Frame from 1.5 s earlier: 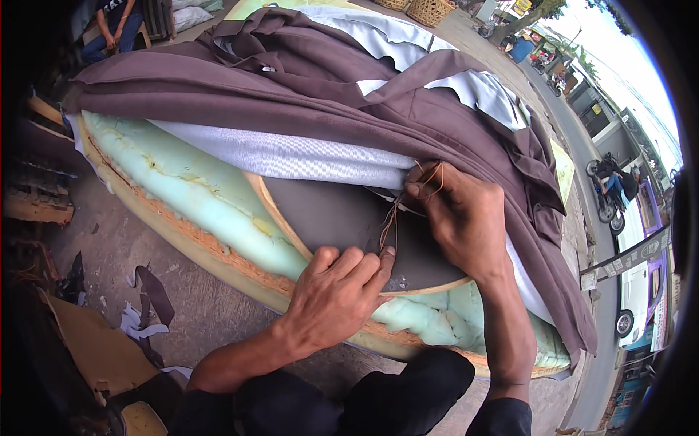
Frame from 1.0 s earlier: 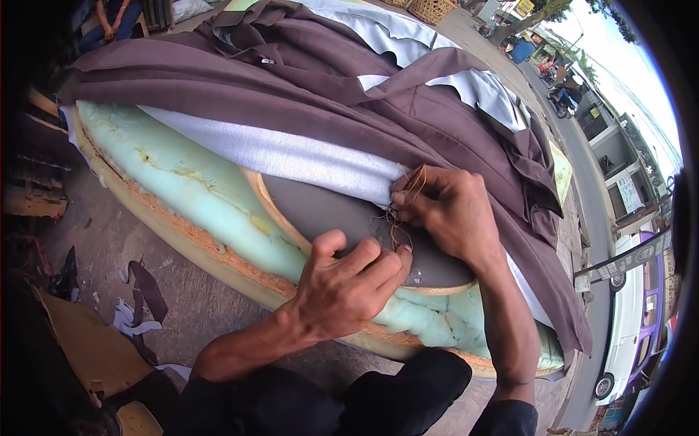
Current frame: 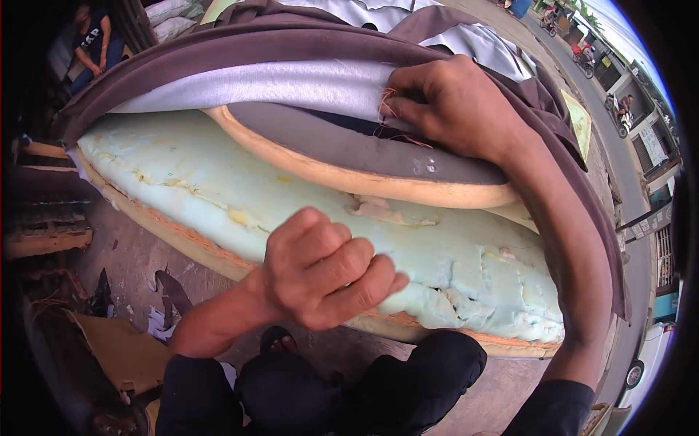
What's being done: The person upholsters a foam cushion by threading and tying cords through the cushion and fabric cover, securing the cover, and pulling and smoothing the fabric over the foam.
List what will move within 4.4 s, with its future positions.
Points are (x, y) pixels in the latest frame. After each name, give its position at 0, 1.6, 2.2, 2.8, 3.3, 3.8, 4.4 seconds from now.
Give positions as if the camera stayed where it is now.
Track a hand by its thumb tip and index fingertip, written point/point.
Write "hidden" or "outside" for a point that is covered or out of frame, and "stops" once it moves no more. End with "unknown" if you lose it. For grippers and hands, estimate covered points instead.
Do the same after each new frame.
mauve fabric cover: (349, 46) (302, 32) (276, 36) (290, 164) (348, 132) (342, 141) (361, 121)
long upholstery needle: hidden (349, 224) (217, 360) (372, 332) (323, 290) (300, 312) (292, 318)
orange cord: (388, 110) (363, 192) (343, 247) (340, 256) (335, 267) (327, 270) hidden
yellow foam pad with grey top: (355, 163) (360, 150) (354, 150) (294, 259) (320, 233) (309, 244) hidden
left hand: (387, 266)/(392, 258) (326, 273)/(320, 268) (199, 392)/(205, 387) (332, 344)/(337, 332) (306, 310)/(308, 293) (284, 331)/(292, 318) (276, 328)/(292, 330)
right hand: (395, 103)/(396, 97) (385, 92)/(417, 87) (406, 79)/(429, 83) (338, 374)/(328, 334) (419, 256)/(409, 244) (392, 287)/(392, 268) (297, 365)/(299, 342)

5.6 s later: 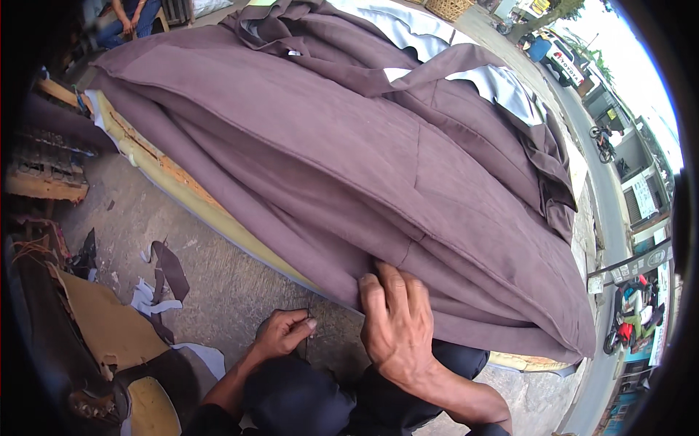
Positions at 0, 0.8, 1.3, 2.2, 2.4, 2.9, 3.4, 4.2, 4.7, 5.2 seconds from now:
mauve fabric cover: (382, 158) (375, 170) (376, 171) (369, 159) (365, 150) (362, 136) (374, 137) (367, 140) (396, 141) (391, 135)
long upholstery needle: (309, 317) hidden hidden (329, 302) (321, 303) hidden hidden hidden hidden hidden
left hand: (311, 323)/(306, 333) (314, 320)/(317, 309) (318, 314)/(321, 307) (321, 310)/(310, 321) (318, 309)/(308, 320) (205, 316)/(221, 268) (339, 266)/(329, 241) (389, 225)/(382, 190) (366, 283)/(380, 214) (365, 283)/(370, 212)
right hand: (373, 303)/(365, 274) (337, 326)/(336, 301) (333, 330)/(328, 298) (382, 259)/(389, 205) (389, 260)/(389, 203) (420, 232)/(413, 168) (453, 191)/(439, 142) (401, 258)/(401, 217) (344, 328)/(358, 302) (405, 226)/(421, 163)

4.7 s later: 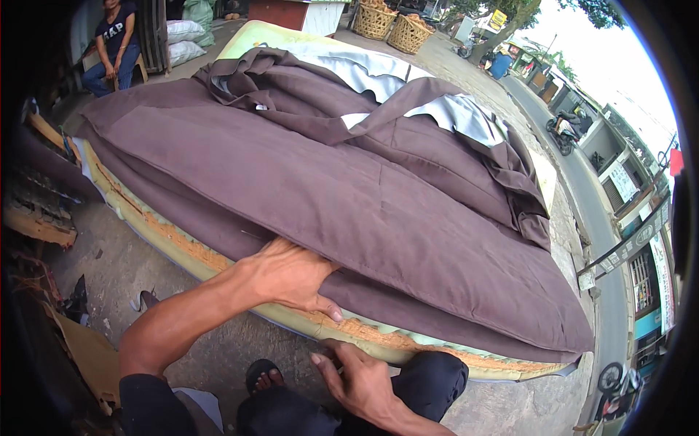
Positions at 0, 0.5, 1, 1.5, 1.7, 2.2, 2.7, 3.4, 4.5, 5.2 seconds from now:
mauve fabric cover: (355, 185) (352, 180) (338, 188) (348, 161) (387, 142) (431, 168) (460, 180) (454, 177) (447, 189) (449, 173)
orange cord: hidden hidden hidden (331, 280) (339, 243) (327, 209) (338, 195) (367, 202) (366, 262) (381, 220)
yellow foam pad with grey top: hidden hidden hidden hidden (392, 232) (354, 185) (357, 170) (353, 166) (358, 183) (378, 185)
left hand: (336, 318)/(344, 256) (336, 319)/(334, 254) (325, 316)/(326, 264) (334, 223)/(351, 207) (356, 193)/(362, 186) (355, 171)/(373, 166) (378, 142)/(385, 139) (381, 152)/(385, 140) (381, 172)/(392, 154) (369, 166)/(378, 164)
right hand: (320, 361)/(330, 336) (359, 265)/(371, 206) (349, 304)/(355, 269) (351, 320)/(352, 307) (365, 259)/(366, 252) (378, 192)/(368, 189) (384, 185)/(370, 180) (393, 190)/(382, 192) (411, 218)/(397, 200) (375, 252)/(374, 232)

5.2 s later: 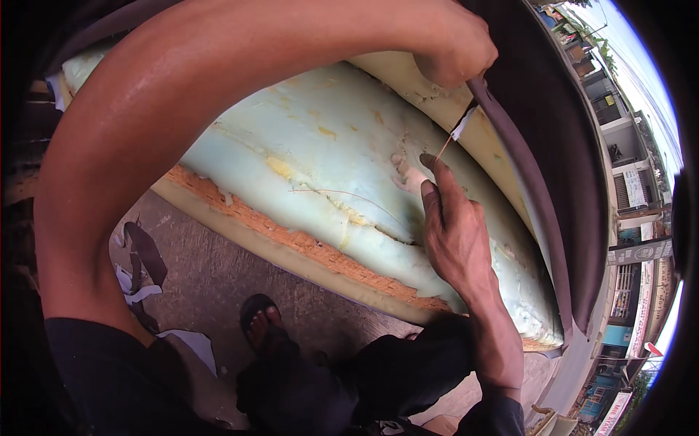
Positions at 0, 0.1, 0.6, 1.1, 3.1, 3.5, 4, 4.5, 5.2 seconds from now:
mauve fabric cover: (541, 120) (524, 108) (496, 55) (459, 38) (384, 128) stops
long upholstery needle: hidden hidden hidden hidden hidden (316, 334) (323, 316) (323, 315) (325, 311)
orange cord: (442, 150) (430, 150) (438, 161) (419, 207) (424, 305) (387, 272) (371, 308) (359, 305) (360, 303)
left hand: (438, 76)/(445, 78) (437, 75)/(445, 73) (419, 73)/(464, 90) (409, 99)/(442, 110) (340, 302)/(351, 282) (326, 297)/(337, 288) (335, 290)/(360, 291) (337, 291)/(360, 298) (337, 293)/(358, 298)
right hand: (427, 190)/(426, 162) (421, 192)/(419, 162) (425, 217)/(425, 181) (406, 285)/(415, 237) (433, 338)/(437, 309) (397, 299)/(401, 296) (381, 310)/(389, 308) (373, 310)/(385, 309) (372, 310)/(382, 308)

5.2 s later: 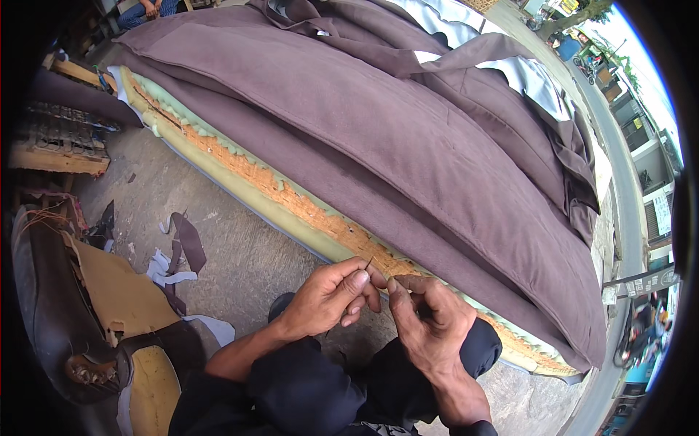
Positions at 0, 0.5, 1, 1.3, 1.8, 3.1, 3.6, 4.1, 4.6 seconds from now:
mauve fabric cover: (404, 136) (404, 136) (404, 136) (404, 136) (404, 136) (471, 88) (507, 73) (538, 95) (547, 81)
long upholstery needle: (352, 290) (364, 287) (366, 285) (363, 285) (356, 277) (458, 279) (435, 259) (479, 147) hidden
orange cord: (382, 278) (384, 266) (387, 264) (375, 263) (492, 302) (509, 284) (477, 196) (459, 163) (508, 105)
yellow foam pad with grey top: hidden hidden hidden hidden hidden hidden (495, 150) (466, 110) (467, 107)
left hand: (364, 272)/(382, 283) (376, 281)/(382, 293) (374, 283)/(382, 291) (374, 285)/(376, 292) (351, 288)/(363, 282) (410, 134)/(446, 125) (463, 111)/(464, 98) (509, 85)/(487, 73) (498, 86)/(487, 73)
right hand: (392, 286)/(401, 284) (393, 286)/(398, 280) (390, 286)/(394, 280) (390, 283)/(390, 275) (487, 312)/(478, 308) (489, 294)/(479, 301) (490, 248)/(476, 242) (486, 191)/(477, 191) (513, 116)/(520, 101)

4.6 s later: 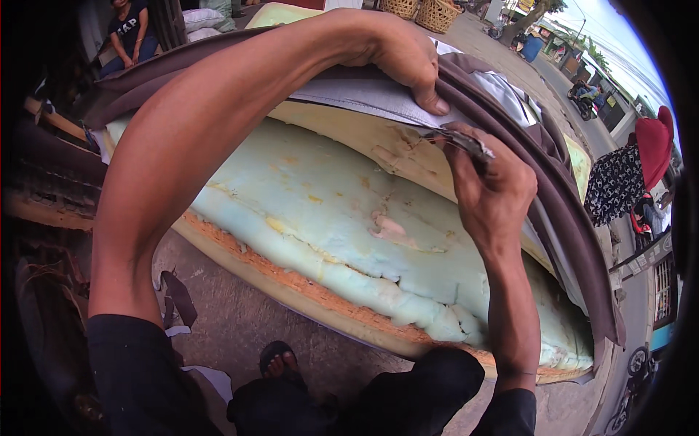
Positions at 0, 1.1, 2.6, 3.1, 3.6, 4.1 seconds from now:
mauve fabric cover: (475, 98) (440, 72) (444, 68) (424, 59) stops
long upholstery needle: hidden hidden (439, 159) (431, 213) (428, 218) (444, 231)
orange cord: (437, 136) hidden (400, 192) hidden hidden hidden
yellow foam pad with grey top: (399, 147) (425, 170) (415, 153) (408, 151) (404, 154) (495, 201)
left hand: (426, 118)/(417, 106) (420, 149)/(422, 134) (432, 126)/(425, 114) (427, 140)/(426, 120) (422, 148)/(419, 131) (424, 134)/(428, 120)
right hand: (444, 146)/(449, 129) (530, 172)/(520, 148) (439, 187)/(427, 180) (443, 140)/(425, 139) (440, 140)/(426, 143) (439, 150)/(422, 152)

